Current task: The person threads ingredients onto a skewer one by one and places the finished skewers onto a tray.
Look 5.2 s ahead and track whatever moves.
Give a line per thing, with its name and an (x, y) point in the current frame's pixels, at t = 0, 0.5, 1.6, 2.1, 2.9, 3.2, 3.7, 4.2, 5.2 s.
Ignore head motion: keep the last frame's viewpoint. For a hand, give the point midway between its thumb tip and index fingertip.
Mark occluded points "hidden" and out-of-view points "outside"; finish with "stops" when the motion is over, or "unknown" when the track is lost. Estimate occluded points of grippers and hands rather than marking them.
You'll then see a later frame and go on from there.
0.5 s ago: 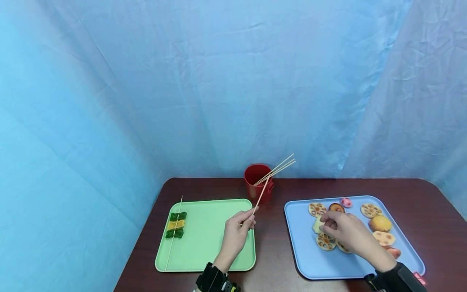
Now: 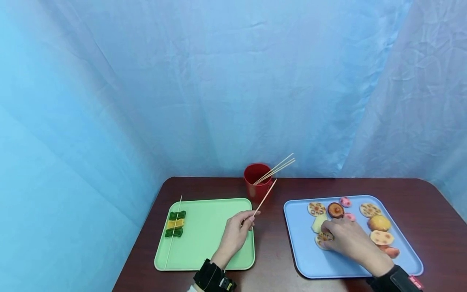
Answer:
bamboo skewer: (260, 206) (262, 209) (267, 216) (270, 218) (277, 222) (275, 222) (276, 222) (278, 224) (284, 221)
lotus root slice: (323, 240) (324, 240) (318, 219) (317, 206) (312, 197) (311, 197) (308, 198) (302, 201) (298, 205)
left hand: (258, 215) (260, 216) (263, 224) (264, 226) (267, 229) (268, 229) (268, 230) (273, 232) (279, 232)
right hand: (321, 239) (322, 239) (319, 213) (318, 200) (316, 193) (314, 192) (312, 193) (306, 195) (300, 202)

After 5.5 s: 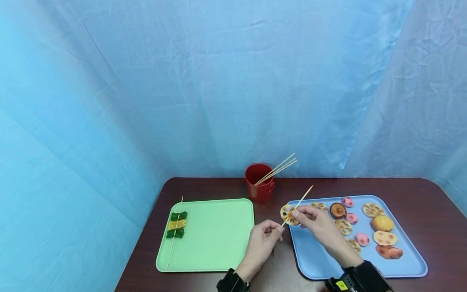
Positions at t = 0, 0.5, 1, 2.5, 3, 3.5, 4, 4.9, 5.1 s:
bamboo skewer: (289, 217) (290, 215) (290, 216) (279, 214) (279, 214) (278, 213) (279, 215) (287, 223) (287, 223)
lotus root slice: (290, 215) (289, 215) (287, 218) (275, 219) (276, 219) (275, 219) (275, 220) (282, 229) (282, 230)
pale green vegetable slice: hidden hidden hidden (321, 224) (320, 224) (318, 221) (316, 209) (317, 190) (316, 189)
left hand: (284, 229) (284, 227) (283, 230) (272, 229) (273, 229) (272, 228) (272, 230) (278, 239) (278, 240)
right hand: (294, 211) (292, 212) (290, 216) (319, 222) (320, 223) (318, 221) (317, 207) (321, 187) (321, 186)

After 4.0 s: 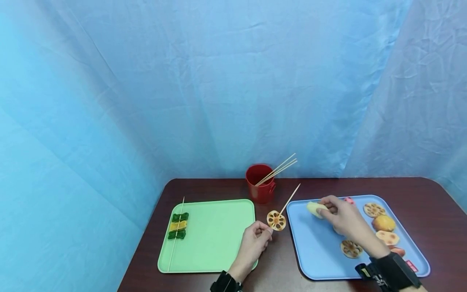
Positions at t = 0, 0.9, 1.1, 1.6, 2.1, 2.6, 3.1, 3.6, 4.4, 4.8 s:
bamboo skewer: (279, 215) (288, 224) (288, 224) (288, 224) (289, 223) (291, 220) (291, 219) (290, 222) (288, 222) (284, 216)
lotus root slice: (276, 221) (283, 229) (283, 230) (283, 230) (285, 229) (286, 227) (287, 226) (285, 228) (283, 228) (278, 225)
pale green vegetable slice: (317, 209) (317, 190) (316, 190) (313, 192) (307, 199) (299, 207) (295, 213) (294, 215) (292, 217) (287, 212)
left hand: (273, 230) (279, 239) (279, 240) (279, 239) (281, 239) (282, 237) (283, 237) (282, 238) (279, 238) (274, 235)
right hand: (318, 207) (321, 187) (321, 186) (317, 189) (311, 195) (304, 202) (299, 208) (296, 212) (295, 214) (306, 200)

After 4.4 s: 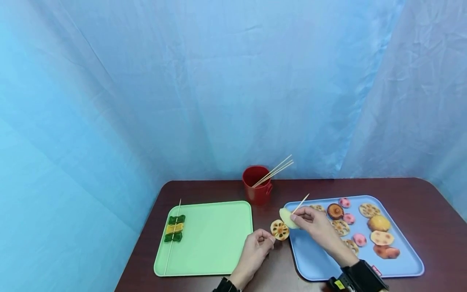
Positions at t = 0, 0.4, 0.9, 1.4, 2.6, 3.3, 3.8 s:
bamboo skewer: (285, 223) (281, 217) (276, 216) (276, 217) (275, 217) (278, 219) (280, 222)
lotus root slice: (279, 230) (275, 226) (271, 224) (271, 225) (270, 226) (272, 227) (274, 230)
pale green vegetable slice: (289, 218) (283, 213) (279, 212) (279, 212) (278, 213) (281, 215) (283, 217)
lotus root slice: (318, 209) (316, 210) (315, 211) (315, 210) (321, 214) (320, 208) (319, 198)
left hand: (276, 240) (271, 236) (268, 236) (268, 235) (267, 236) (270, 238) (271, 239)
right hand: (292, 215) (303, 201) (315, 206) (315, 209) (317, 214) (317, 205) (318, 194)

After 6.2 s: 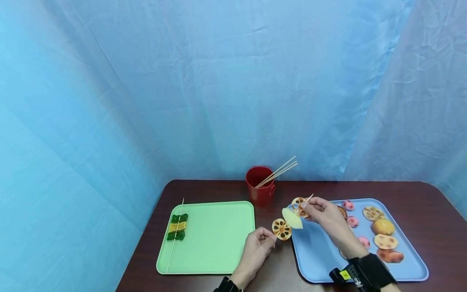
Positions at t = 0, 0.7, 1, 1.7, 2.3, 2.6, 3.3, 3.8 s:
bamboo skewer: (288, 222) (287, 222) (288, 222) (274, 222) (231, 221) (215, 223) (196, 229) (192, 230)
lotus root slice: (282, 229) (280, 228) (281, 230) (269, 230) (227, 228) (212, 229) (195, 235) (192, 233)
pale green vegetable slice: (292, 218) (290, 218) (291, 219) (278, 218) (234, 215) (218, 216) (198, 223) (194, 221)
lotus root slice: (301, 207) (300, 207) (301, 209) (284, 205) (239, 203) (222, 204) (201, 210) (196, 210)
left hand: (277, 238) (276, 237) (277, 240) (265, 241) (223, 239) (211, 239) (195, 245) (193, 243)
right hand: (303, 202) (302, 204) (302, 204) (302, 199) (311, 201) (313, 203) stops

